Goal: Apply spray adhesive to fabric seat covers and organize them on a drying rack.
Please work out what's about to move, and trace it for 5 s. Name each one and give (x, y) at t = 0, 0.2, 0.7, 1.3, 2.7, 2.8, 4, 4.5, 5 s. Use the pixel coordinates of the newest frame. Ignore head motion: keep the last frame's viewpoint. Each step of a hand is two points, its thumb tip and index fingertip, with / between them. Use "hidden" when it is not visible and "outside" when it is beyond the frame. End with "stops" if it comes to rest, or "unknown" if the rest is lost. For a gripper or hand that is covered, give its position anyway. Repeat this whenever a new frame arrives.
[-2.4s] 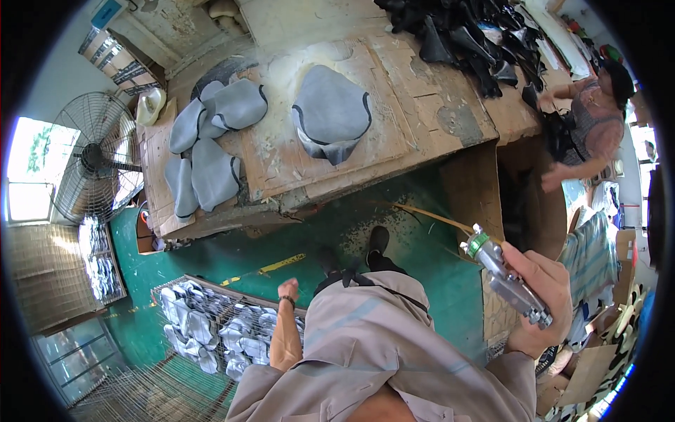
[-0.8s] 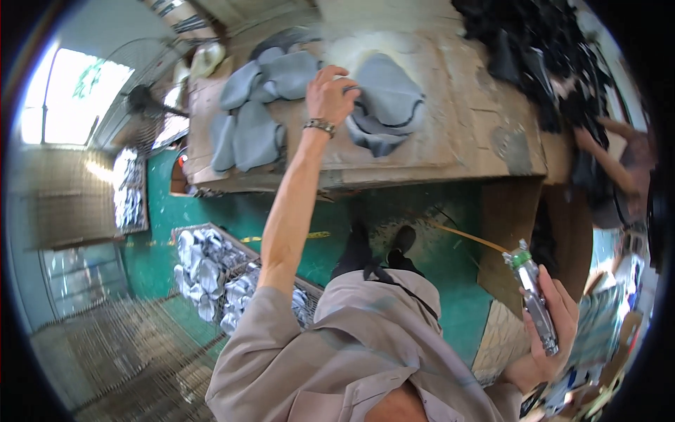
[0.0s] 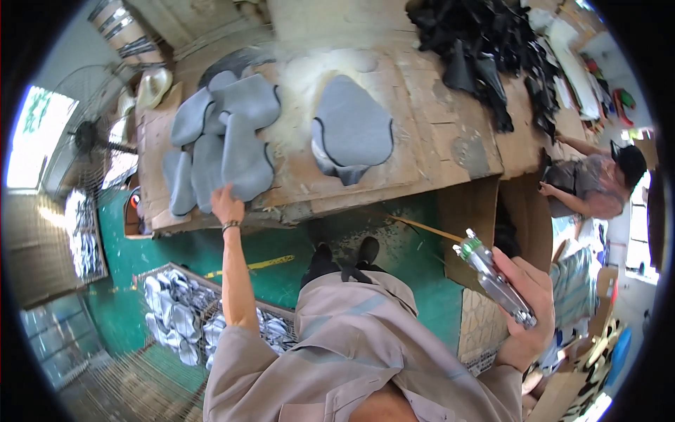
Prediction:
metal spray gun with green collar: (494, 279) (516, 268) (512, 312) (457, 353) (448, 387) (450, 384) (530, 290) (521, 306) (509, 332)
left hand: (236, 198)/(231, 185) (232, 211)/(223, 197) (279, 280)/(274, 268) (283, 282)/(281, 273) (329, 134)/(325, 119) (328, 134)/(323, 119) (282, 163)/(274, 151) (292, 261)/(288, 256) (289, 216)/(285, 208)
right hand: (500, 297)/(503, 250) (511, 288)/(528, 237) (511, 326)/(517, 288) (456, 365)/(474, 324) (446, 394)/(465, 366) (449, 392)/(468, 363) (528, 307)/(537, 263) (515, 321)/(527, 283) (513, 341)/(527, 301)

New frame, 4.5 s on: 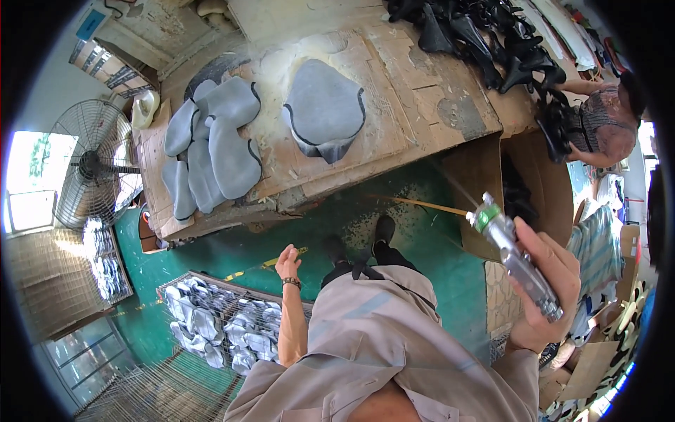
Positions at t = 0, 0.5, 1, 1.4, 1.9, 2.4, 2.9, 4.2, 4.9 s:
metal spray gun with green collar: (516, 260) (504, 297) (530, 274) (539, 246) (532, 244) (532, 242) (532, 230) (317, 358) (321, 335)
grey fabric seat cover: (324, 102) (324, 102) (324, 102) (326, 101) (363, 53) (414, 108) stops
left hand: (293, 248)/(290, 244) (278, 202)/(274, 195) (306, 135)/(300, 122) (307, 128)/(303, 122) (342, 38)/(337, 34) (405, 129)/(400, 117) (359, 211)/(360, 204) (306, 238)/(306, 239) (295, 289)/(296, 288)
right hand: (511, 281)/(520, 229) (513, 308)/(523, 253) (536, 289)/(539, 245) (542, 263)/(542, 221) (534, 262)/(535, 222) (539, 267)/(534, 217) (537, 262)/(535, 196) (344, 366)/(357, 341) (333, 350)/(312, 304)

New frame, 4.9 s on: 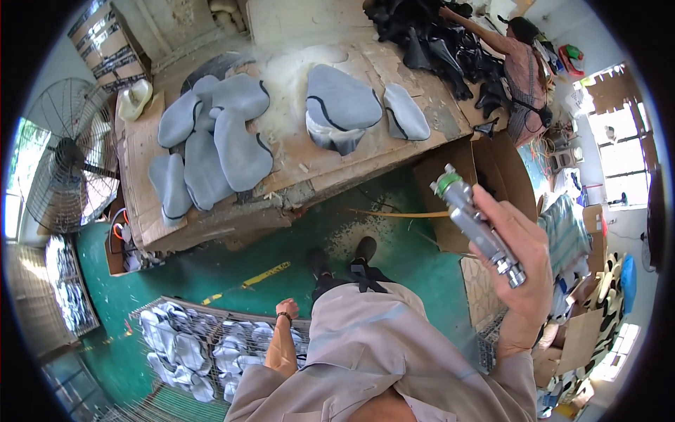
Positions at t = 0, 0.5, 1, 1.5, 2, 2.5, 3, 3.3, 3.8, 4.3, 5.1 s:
metal spray gun with green collar: (478, 227) (451, 257) (465, 301) (514, 258) (526, 218) (540, 183) (534, 160) (532, 155) (538, 177) (543, 193) (549, 193)
left hand: (292, 297)/(293, 296) (292, 275)/(293, 274) (294, 256)/(295, 253) (317, 120)/(311, 109) (315, 113)/(307, 102) (313, 115)/(306, 105) (298, 113)/(285, 108) (298, 190)/(289, 184) (308, 287)/(305, 285) (299, 191)/(294, 185) (335, 107)/(333, 99)
right hand: (479, 248)/(480, 190) (464, 275)/(454, 211) (471, 315)/(474, 262) (514, 274)/(521, 225) (526, 237)/(526, 195) (545, 203)/(538, 162) (538, 171)/(529, 142) (546, 173)/(526, 136) (545, 189)/(534, 158) (549, 204)/(537, 174) (551, 209)/(548, 175)

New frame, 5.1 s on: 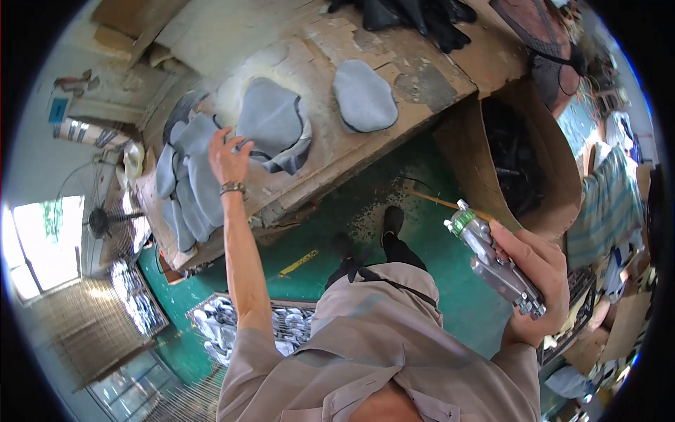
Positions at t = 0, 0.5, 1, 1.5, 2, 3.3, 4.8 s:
metal spray gun with green collar: (494, 262) (490, 261) (504, 267) (476, 258) (339, 283) (309, 390) (411, 249)
grey fabric seat cover: (269, 116) (350, 43) (401, 88) stops
left hand: (249, 145)/(243, 139) (327, 56)/(322, 46) (403, 121)/(396, 102) (311, 280)/(310, 280) (310, 278)/(311, 276) (244, 158)/(238, 148) (219, 170)/(211, 164)
right hand: (494, 291)/(498, 223) (496, 289)/(494, 230) (505, 291)/(507, 234) (477, 296)/(479, 211) (354, 298)/(323, 231) (327, 402)/(294, 370) (418, 282)/(405, 212)

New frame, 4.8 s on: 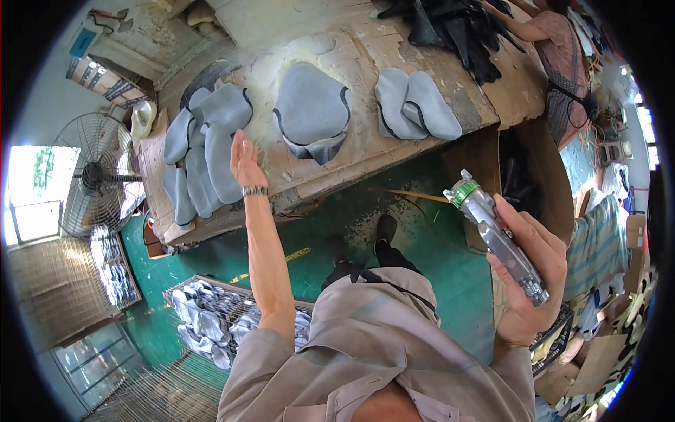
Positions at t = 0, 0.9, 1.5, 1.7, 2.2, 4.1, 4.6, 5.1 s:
metal spray gun with green collar: (498, 237) (473, 268) (471, 306) (506, 284) (520, 268) (514, 234) (370, 309) (297, 388)
grey fabric seat cover: (311, 103) (311, 103) (311, 103) (312, 104) (321, 94) (449, 109) stops
left hand: (248, 143)/(239, 135) (300, 268)/(301, 265) (279, 165)/(274, 155) (293, 136)/(288, 122) (290, 100)/(288, 94) (303, 287)/(308, 287) (305, 273)/(305, 269) (299, 270)/(301, 268)
right hand: (495, 267)/(500, 206) (467, 300)/(471, 241) (477, 314)/(488, 259) (513, 302)/(511, 253) (522, 298)/(524, 238) (519, 282)/(516, 195) (380, 333)/(371, 250) (314, 400)/(282, 364)

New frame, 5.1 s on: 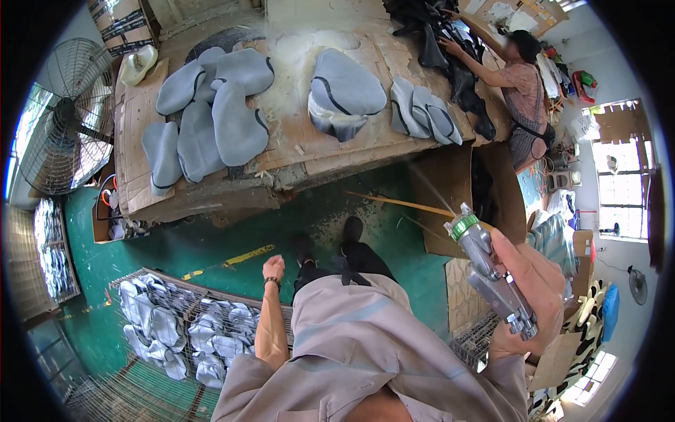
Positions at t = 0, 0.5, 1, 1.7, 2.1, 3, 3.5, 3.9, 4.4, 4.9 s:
metal spray gun with green collar: (491, 273) (510, 270) (501, 246) (506, 245) (522, 217) (532, 189) (535, 201) (536, 207) (532, 194) (521, 171)
grey fabric seat cover: (348, 82) (348, 82) (339, 83) (354, 85) (370, 84) (382, 77) (382, 77) (382, 77) (362, 77) (370, 76)
left hand: (281, 259)/(281, 257) (311, 118)/(306, 108) (303, 96)/(297, 85) (304, 97)/(299, 86) (311, 99)/(306, 86) (287, 230)/(284, 227) (289, 248)/(288, 246) (300, 142)/(293, 133) (334, 105)/(330, 99) (321, 91)/(325, 92)
right hand: (491, 295)/(505, 226) (513, 293)/(522, 238) (497, 282)/(511, 223) (506, 266)/(513, 222) (524, 236)/(523, 196) (539, 215)/(532, 164) (544, 206)/(534, 180) (531, 224)/(537, 181) (531, 203)/(529, 179) (522, 181)/(517, 154)

